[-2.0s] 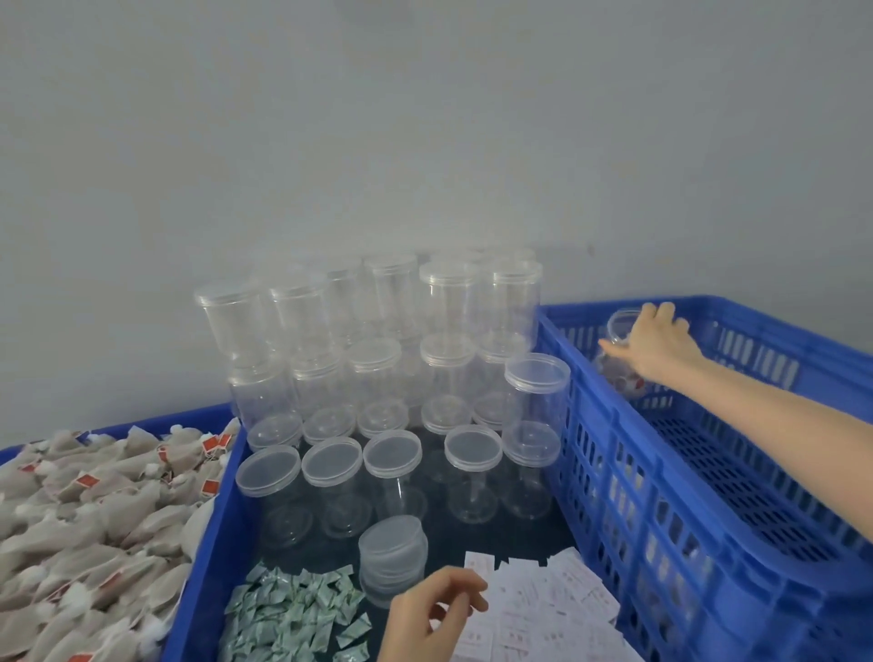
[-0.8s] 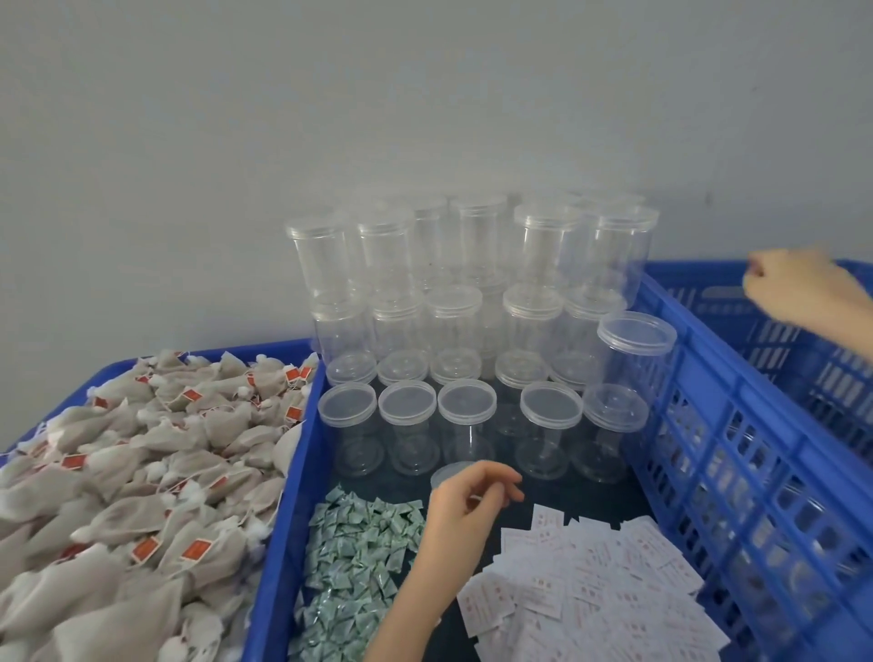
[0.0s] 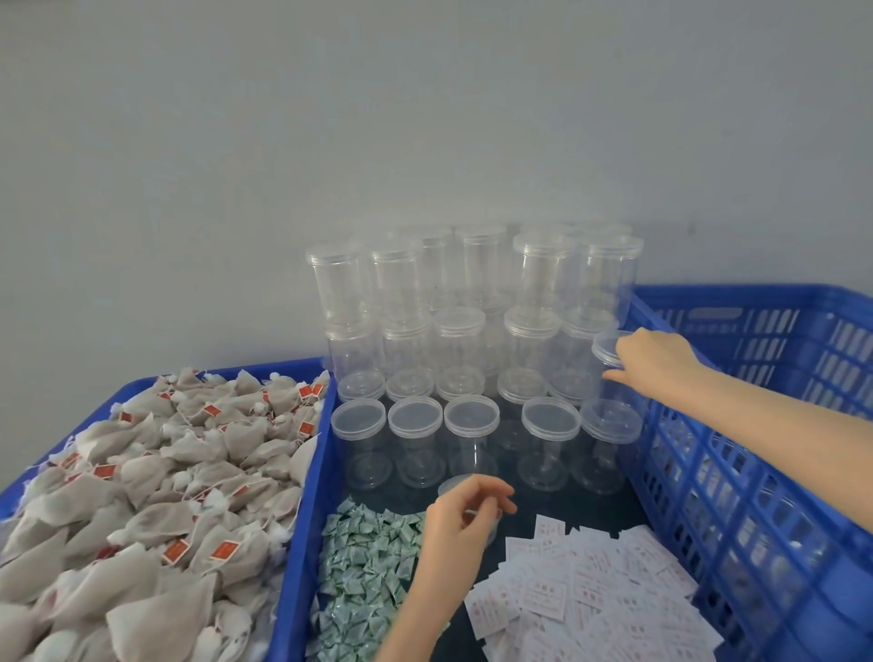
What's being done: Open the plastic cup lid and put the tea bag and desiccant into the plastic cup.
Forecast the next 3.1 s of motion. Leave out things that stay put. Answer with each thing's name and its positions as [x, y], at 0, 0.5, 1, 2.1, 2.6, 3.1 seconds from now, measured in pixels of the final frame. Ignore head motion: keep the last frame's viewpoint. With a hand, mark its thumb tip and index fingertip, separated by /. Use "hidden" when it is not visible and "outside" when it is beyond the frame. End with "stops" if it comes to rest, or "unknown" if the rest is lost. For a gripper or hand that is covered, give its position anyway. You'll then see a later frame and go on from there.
clear plastic cup: [615, 386] [610, 381] [498, 494] [486, 551] [490, 548] [489, 532]
translucent round cup lid: [621, 347] [615, 343] [487, 428] [483, 531] [483, 530] [482, 522]
left hand: [488, 499]/[514, 497] [486, 503]/[512, 505] [528, 506]/[448, 411] [468, 564]/[464, 477] [514, 560]/[508, 495] [528, 542]/[484, 513]
right hand: [600, 370]/[636, 365] [598, 360]/[640, 357] [487, 463]/[497, 425] [450, 584]/[490, 510] [449, 568]/[480, 521] [490, 562]/[475, 568]

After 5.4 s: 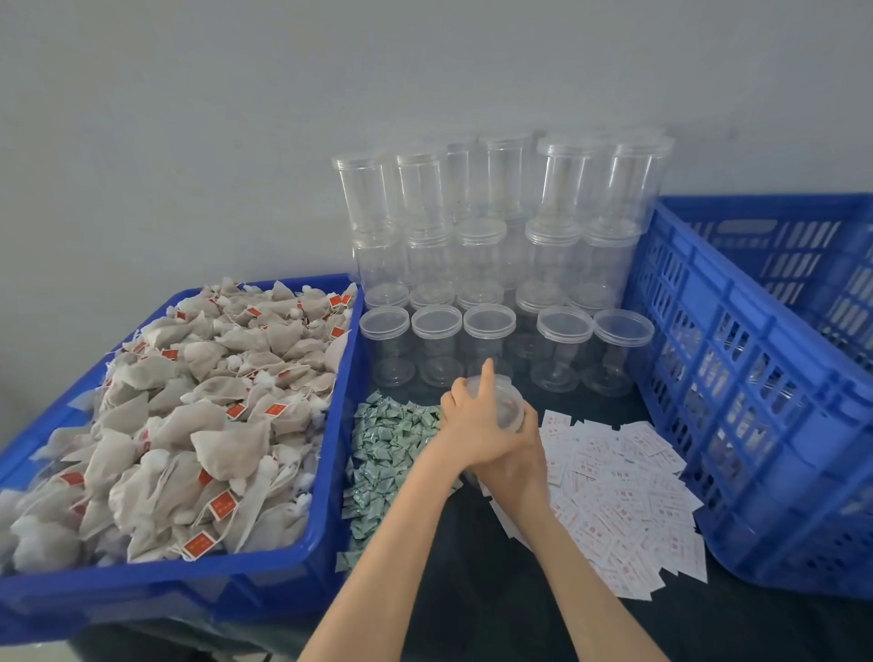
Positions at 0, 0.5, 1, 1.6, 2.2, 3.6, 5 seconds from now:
clear plastic cup: [498, 420] [496, 427] [492, 427] [491, 428] [487, 425] [475, 407] [360, 461]
translucent round cup lid: [491, 404] [492, 402] [490, 405] [490, 401] [471, 346] [489, 383] [489, 383]
left hand: [531, 428]/[488, 360] [528, 413]/[502, 368] [519, 427]/[485, 372] [529, 416]/[474, 375] [500, 359]/[449, 327] [464, 343]/[458, 325] [304, 385]/[316, 368]
right hand: [463, 445]/[494, 404] [456, 441]/[498, 402] [452, 447]/[505, 399] [452, 444]/[502, 400] [453, 452]/[501, 399] [438, 432]/[488, 382] [315, 516]/[364, 418]

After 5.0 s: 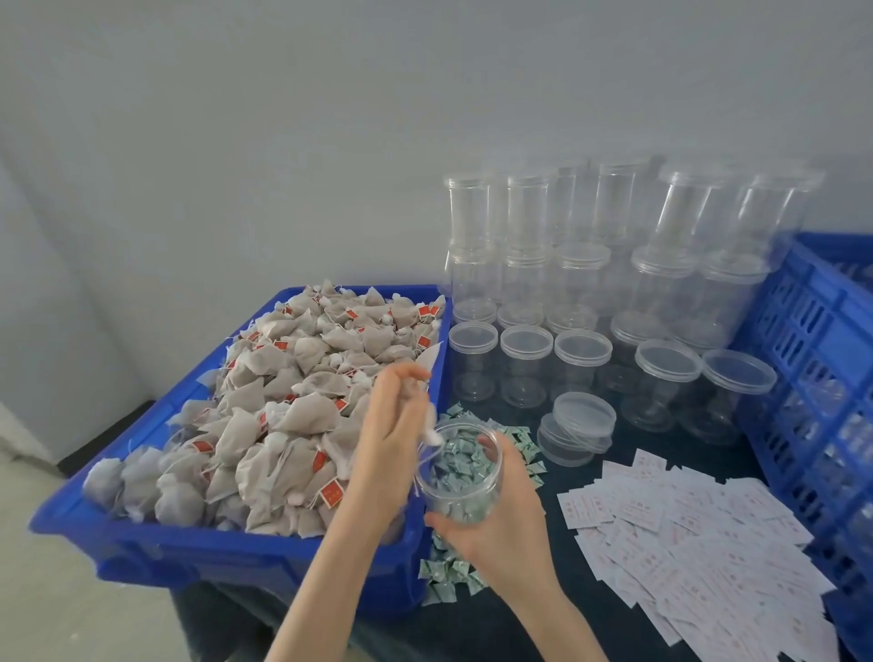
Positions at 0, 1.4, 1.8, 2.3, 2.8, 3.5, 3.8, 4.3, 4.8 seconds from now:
clear plastic cup: [461, 474] [474, 448] [469, 454] [474, 452] [468, 449] [473, 452] [475, 452] [472, 458] [467, 462]
white tea bag with red tag: [426, 427] [471, 476] [469, 483] [474, 482] [467, 481] hidden hidden hidden hidden
white tea bag with red tag: hidden hidden [400, 408] [391, 418] [363, 382] [474, 456] [484, 469] [483, 476] [476, 480]
left hand: [422, 393]/[437, 378] [398, 402]/[400, 399] [391, 389]/[399, 376] [357, 426]/[397, 388] [340, 360]/[354, 337] [464, 431]/[490, 432] [417, 394]/[426, 386] [390, 390]/[394, 376] [373, 373]/[374, 353]
right hand: [415, 521]/[467, 431] [434, 487]/[484, 411] [426, 495]/[481, 416] [438, 496]/[482, 416] [428, 493]/[475, 414] [430, 495]/[479, 416] [434, 500]/[481, 420] [432, 503]/[483, 422] [427, 509]/[479, 425]

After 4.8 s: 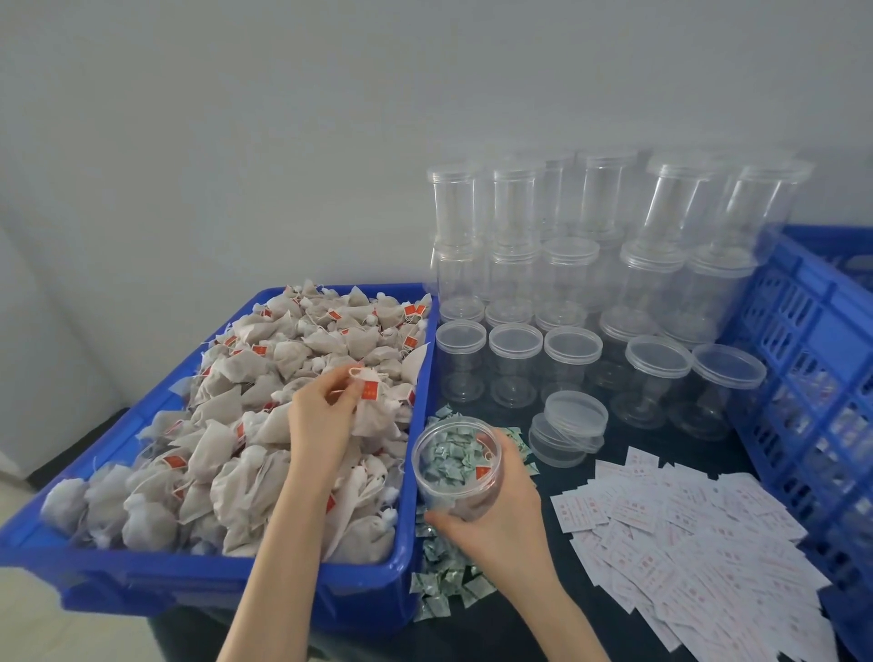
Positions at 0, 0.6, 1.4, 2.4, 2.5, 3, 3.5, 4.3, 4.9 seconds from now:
clear plastic cup: [458, 470] [456, 473] [464, 475] [458, 472] [456, 471] [466, 470] [463, 448] stops
white tea bag with red tag: [375, 408] [454, 470] [462, 488] [457, 485] [455, 484] hidden hidden hidden hidden
white tea bag with red tag: hidden hidden [390, 403] [398, 380] [414, 389] [462, 457] [452, 444] stops
left hand: [357, 378]/[358, 357] [460, 445]/[479, 438] [393, 404]/[393, 382] [372, 360]/[376, 345] [390, 367]/[401, 353] [461, 436]/[460, 411] [402, 387]/[416, 363] [365, 405]/[358, 397] [382, 395]/[379, 399]
right hand: [418, 522]/[470, 430] [410, 516]/[465, 427] [424, 524]/[478, 432] [419, 526]/[475, 427] [418, 524]/[471, 428] [426, 513]/[471, 427] [429, 490]/[465, 413] [428, 495]/[475, 409] [423, 497]/[476, 414]

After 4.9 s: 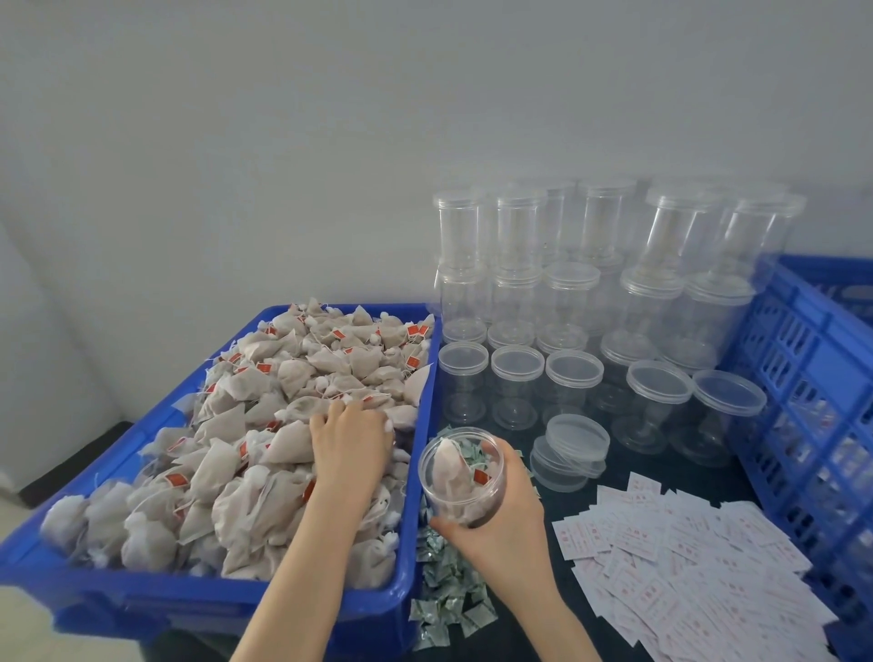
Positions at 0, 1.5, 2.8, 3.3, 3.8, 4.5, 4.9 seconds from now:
clear plastic cup: [464, 478] [541, 494] [602, 500] [608, 499] [647, 504] [709, 510] [719, 511]
white tea bag with red tag: [375, 423] [543, 492] [597, 496] [613, 501] [646, 508] [708, 519] [718, 521]
small green desiccant packet: hidden hidden [476, 450] [600, 477] [637, 491] [698, 506] [708, 507]
left hand: [385, 416]/[382, 420] [549, 481]/[548, 501] [473, 466]/[489, 457] [597, 482]/[601, 474] [640, 478]/[652, 486] [619, 522]/[608, 510] [601, 504]/[608, 492]
right hand: [425, 521]/[478, 437] [493, 532]/[546, 449] [558, 521]/[616, 457] [561, 525]/[621, 456] [598, 533]/[654, 463] [652, 539]/[727, 474] [662, 542]/[744, 476]

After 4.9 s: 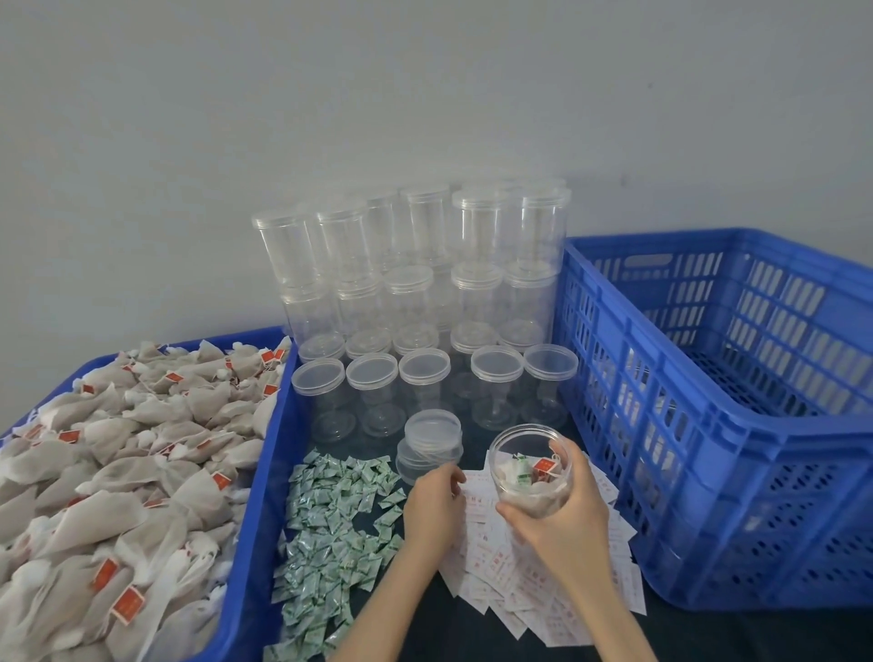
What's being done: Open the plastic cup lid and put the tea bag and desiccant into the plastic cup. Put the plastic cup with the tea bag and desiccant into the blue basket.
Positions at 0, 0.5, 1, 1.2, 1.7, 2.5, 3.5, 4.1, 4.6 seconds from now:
clear plastic cup: [529, 472] [533, 471] [525, 470] [523, 469] [503, 428] [520, 380] [757, 353] [755, 417] [762, 421]
white sachet with red print: [472, 485] [482, 439] [518, 470] [518, 473] [501, 427] hidden hidden hidden hidden
left hand: [457, 489]/[463, 476] [465, 437]/[467, 428] [501, 447]/[510, 432] [506, 441]/[515, 423] [521, 459]/[475, 360] [543, 384]/[471, 288] [535, 368]/[551, 348] [520, 374]/[534, 355] [516, 373]/[530, 355]
right hand: [490, 512]/[544, 436] [494, 509]/[549, 435] [486, 509]/[537, 433] [484, 508]/[531, 430] [470, 464]/[510, 380] [488, 357]/[506, 294] [712, 328]/[765, 312] [712, 448]/[749, 432] [737, 459]/[715, 444]

